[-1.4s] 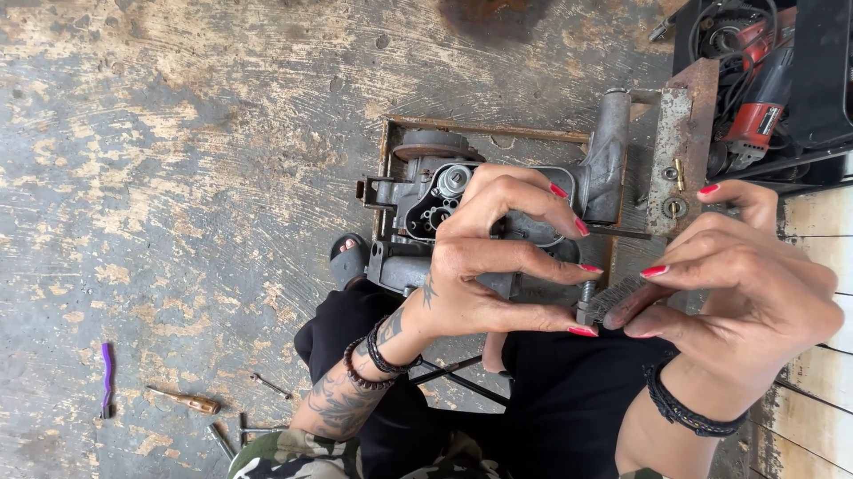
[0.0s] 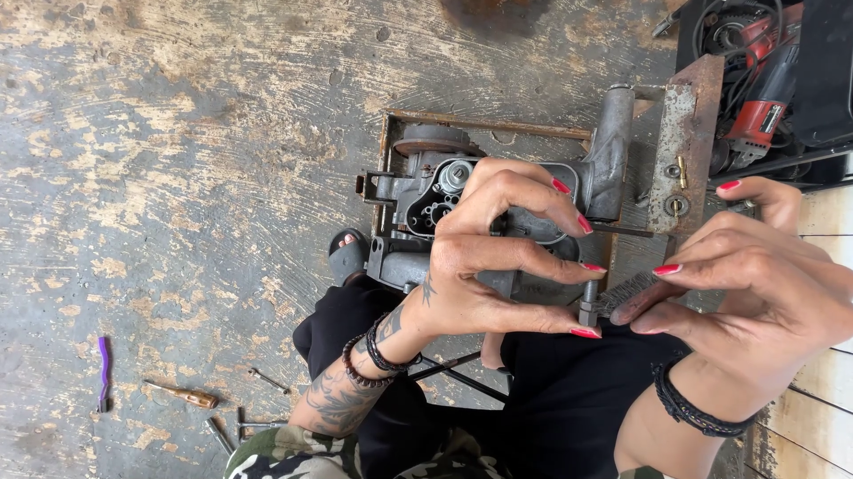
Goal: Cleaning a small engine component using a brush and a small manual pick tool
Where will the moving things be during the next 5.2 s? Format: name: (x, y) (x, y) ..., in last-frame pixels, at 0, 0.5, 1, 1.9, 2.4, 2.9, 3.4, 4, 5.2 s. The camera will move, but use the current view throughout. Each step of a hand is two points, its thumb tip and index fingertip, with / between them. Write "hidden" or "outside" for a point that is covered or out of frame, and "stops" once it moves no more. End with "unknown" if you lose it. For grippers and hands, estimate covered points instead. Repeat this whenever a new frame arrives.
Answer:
small cylindrical metal engine part: (589, 303) (587, 306) (594, 283) (495, 183) (543, 221) (581, 250) (569, 234) (546, 232) (538, 233)
red-handled wire brush: (640, 299) (641, 305) (683, 253) (803, 165) (684, 191) (662, 251) (690, 153) (610, 180) hidden
left hand: (588, 330)/(592, 280) (579, 328)/(592, 280) (593, 297)/(596, 260) (487, 177)/(513, 175) (525, 203)/(538, 171) (579, 258)/(564, 248) (573, 238)/(571, 226) (553, 235)/(544, 227) (543, 236)/(535, 230)
right hand: (637, 317)/(663, 271) (637, 333)/(665, 277) (690, 266)/(695, 237) (746, 158)/(738, 163) (624, 205)/(624, 191) (603, 260)/(597, 247) (678, 176)/(686, 146) (578, 199)/(561, 203) (573, 199)/(579, 205)

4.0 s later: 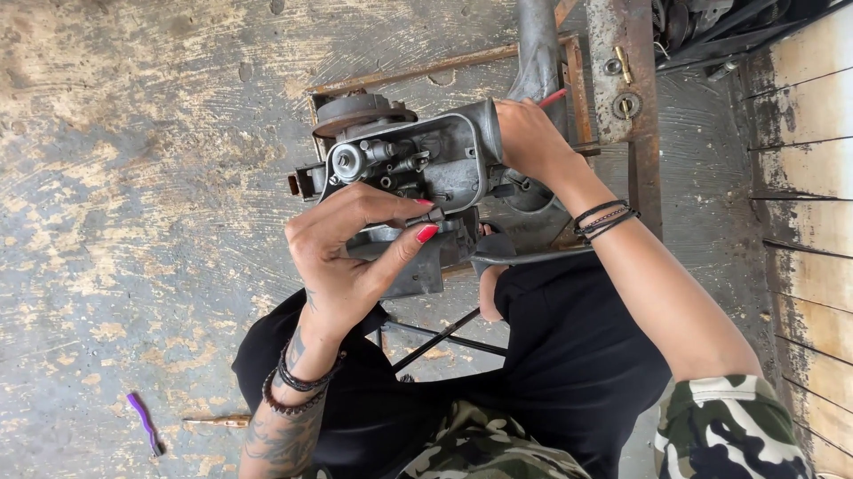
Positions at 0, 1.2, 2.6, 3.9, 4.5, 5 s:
small cylindrical metal engine part: (426, 217) (418, 221) (440, 282) outside outside outside
red-handled wire brush: (544, 101) hidden (599, 33) (599, 33) (599, 33) hidden
left hand: (434, 219)/(424, 212) (423, 223)/(415, 218) (445, 291)/(446, 276) outside outside outside
right hand: (520, 131)/(502, 142) (517, 131)/(523, 138) (553, 176)/(548, 164) outside outside outside

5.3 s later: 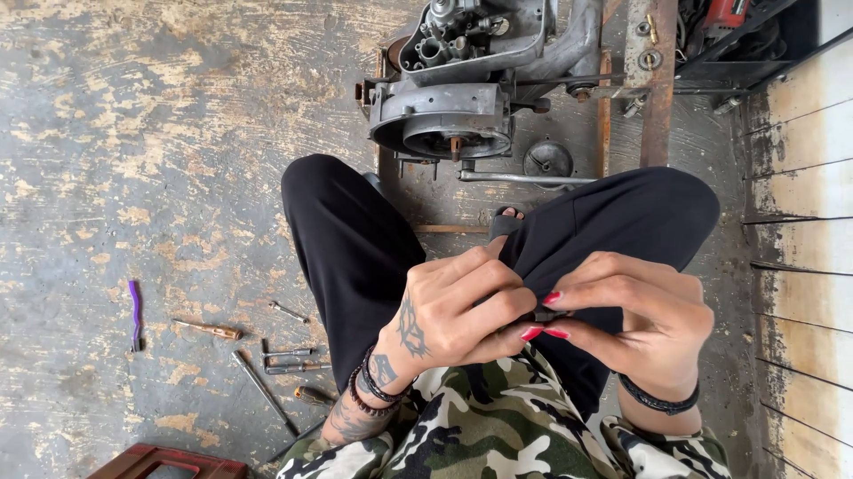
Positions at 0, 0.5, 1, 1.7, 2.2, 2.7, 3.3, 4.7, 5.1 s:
small cylindrical metal engine part: (544, 315) (519, 292) (528, 280) (535, 241) (538, 226) (514, 219) (484, 210) (558, 337) (452, 331)
steel combination wrench: (289, 311) (289, 311) (289, 311) (289, 311) (289, 311) (289, 311) (292, 308) (530, 288) (427, 270)
left hand: (535, 317)/(526, 298) (520, 302)/(500, 293) (526, 285)/(493, 288) (433, 280)/(441, 274) (278, 274)/(290, 280) (310, 316)/(300, 321) (313, 311)/(316, 319) (554, 369)/(553, 322) (452, 339)/(459, 321)
right hand: (543, 320)/(553, 295) (529, 281)/(521, 285) (531, 276)/(544, 295) (447, 280)/(463, 273) (537, 231)/(547, 226) unknown

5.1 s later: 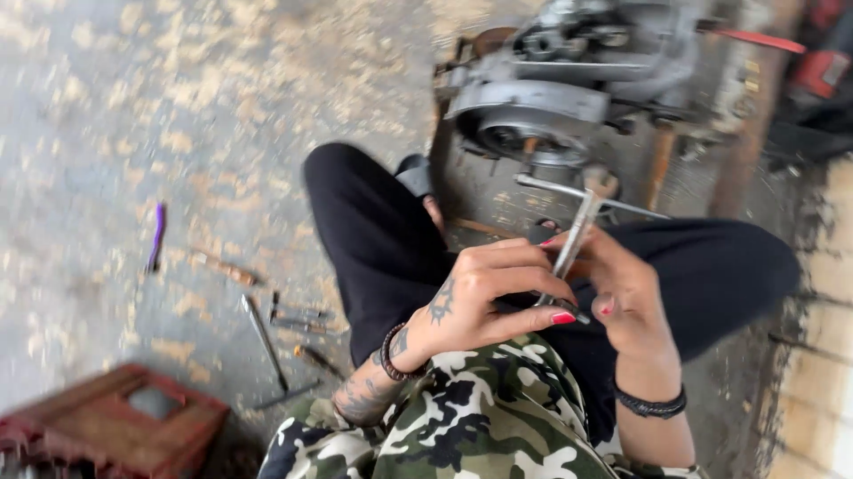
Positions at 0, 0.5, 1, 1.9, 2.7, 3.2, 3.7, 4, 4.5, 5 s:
small cylindrical metal engine part: (565, 306) (337, 234) (340, 203) (321, 209) (331, 204) (442, 236) (541, 271) (508, 259) (484, 256) (498, 267)
steel combination wrench: (576, 239) (380, 157) (328, 177) (323, 179) (340, 178) (459, 211) (577, 275) (614, 174) (593, 61) (599, 72)
wooden-handled flat screwdriver: (227, 269) (227, 269) (227, 269) (228, 271) (314, 286) (234, 171) (502, 192) (469, 179) (441, 183) (468, 186)
left hand: (569, 313)/(570, 299) (332, 240)/(339, 234) (275, 197)/(280, 191) (261, 262)/(250, 266) (329, 263)/(321, 267) (315, 217)/(310, 210) (545, 281)/(536, 263) (522, 267)/(514, 257) (493, 257)/(489, 255) (508, 272)/(503, 265)
right hand: (595, 300)/(560, 247) (395, 186)/(404, 191) (339, 201)/(345, 200) (319, 204)/(327, 210) (332, 200)/(334, 204) (446, 228)/(453, 242) (542, 271)/(556, 291) (608, 190)/(582, 187) (592, 52)/(584, 55) (603, 71)/(607, 60)

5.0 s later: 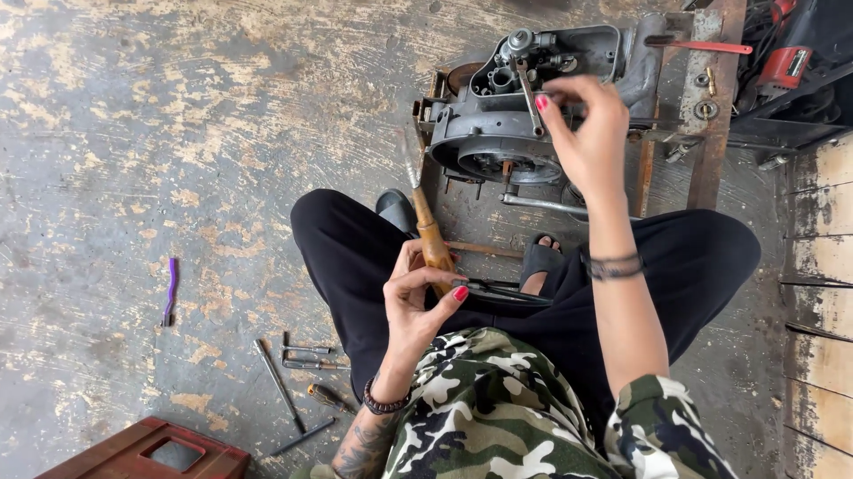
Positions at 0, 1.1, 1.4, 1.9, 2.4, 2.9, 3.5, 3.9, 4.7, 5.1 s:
small cylindrical metal engine part: (458, 282) (544, 331) (548, 322) (494, 309) (502, 343) (460, 287) (507, 338) (500, 341) stops
wooden-handled flat screwdriver: (424, 213) (586, 350) (581, 350) (622, 360) (606, 370) (584, 369) (600, 376) (607, 377) (612, 362) (609, 356)
left hand: (467, 286)/(464, 280) (553, 333)/(550, 318) (548, 329)/(564, 300) (490, 324)/(519, 322) (577, 355)/(584, 340) (519, 293)/(512, 305) (585, 355)/(595, 333) (582, 367)/(579, 344) (597, 367)/(586, 331) (579, 356)/(575, 330)
right hand: (537, 100)/(539, 91) (601, 363)/(593, 331) (597, 360)/(590, 331) (630, 354)/(627, 326) (609, 369)/(606, 345) (597, 375)/(584, 339) (613, 384)/(594, 351) (606, 387)/(608, 358) (616, 353)/(628, 341) (614, 345)/(625, 335)

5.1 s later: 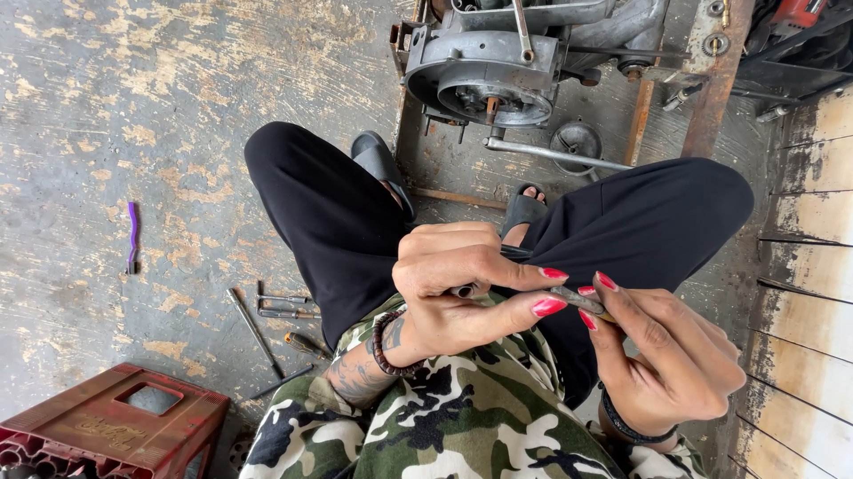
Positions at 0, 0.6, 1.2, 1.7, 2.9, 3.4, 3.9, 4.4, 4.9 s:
small cylindrical metal engine part: (464, 290) (471, 277) (472, 307) (471, 312) hidden hidden (473, 287) (471, 296) (500, 221)
wooden-handled flat screwdriver: (592, 306) (598, 304) (593, 334) (597, 343) (598, 345) (594, 337) (587, 322) (586, 316) (595, 300)
left hand: (557, 306)/(554, 277) (533, 265)/(566, 259) (561, 326)/(575, 298) (559, 338)/(572, 317) (532, 315)/(575, 320) (545, 311)/(577, 306) (556, 295)/(574, 279) (560, 297)/(569, 277) (481, 203)/(578, 177)
right hand: (596, 294)/(609, 284) (595, 305)/(608, 280) (595, 353)/(592, 314) (597, 360)/(585, 330) (593, 355)/(585, 320) (596, 351)/(587, 318) (596, 343)/(582, 307) (585, 332)/(579, 291) (593, 312)/(576, 276)

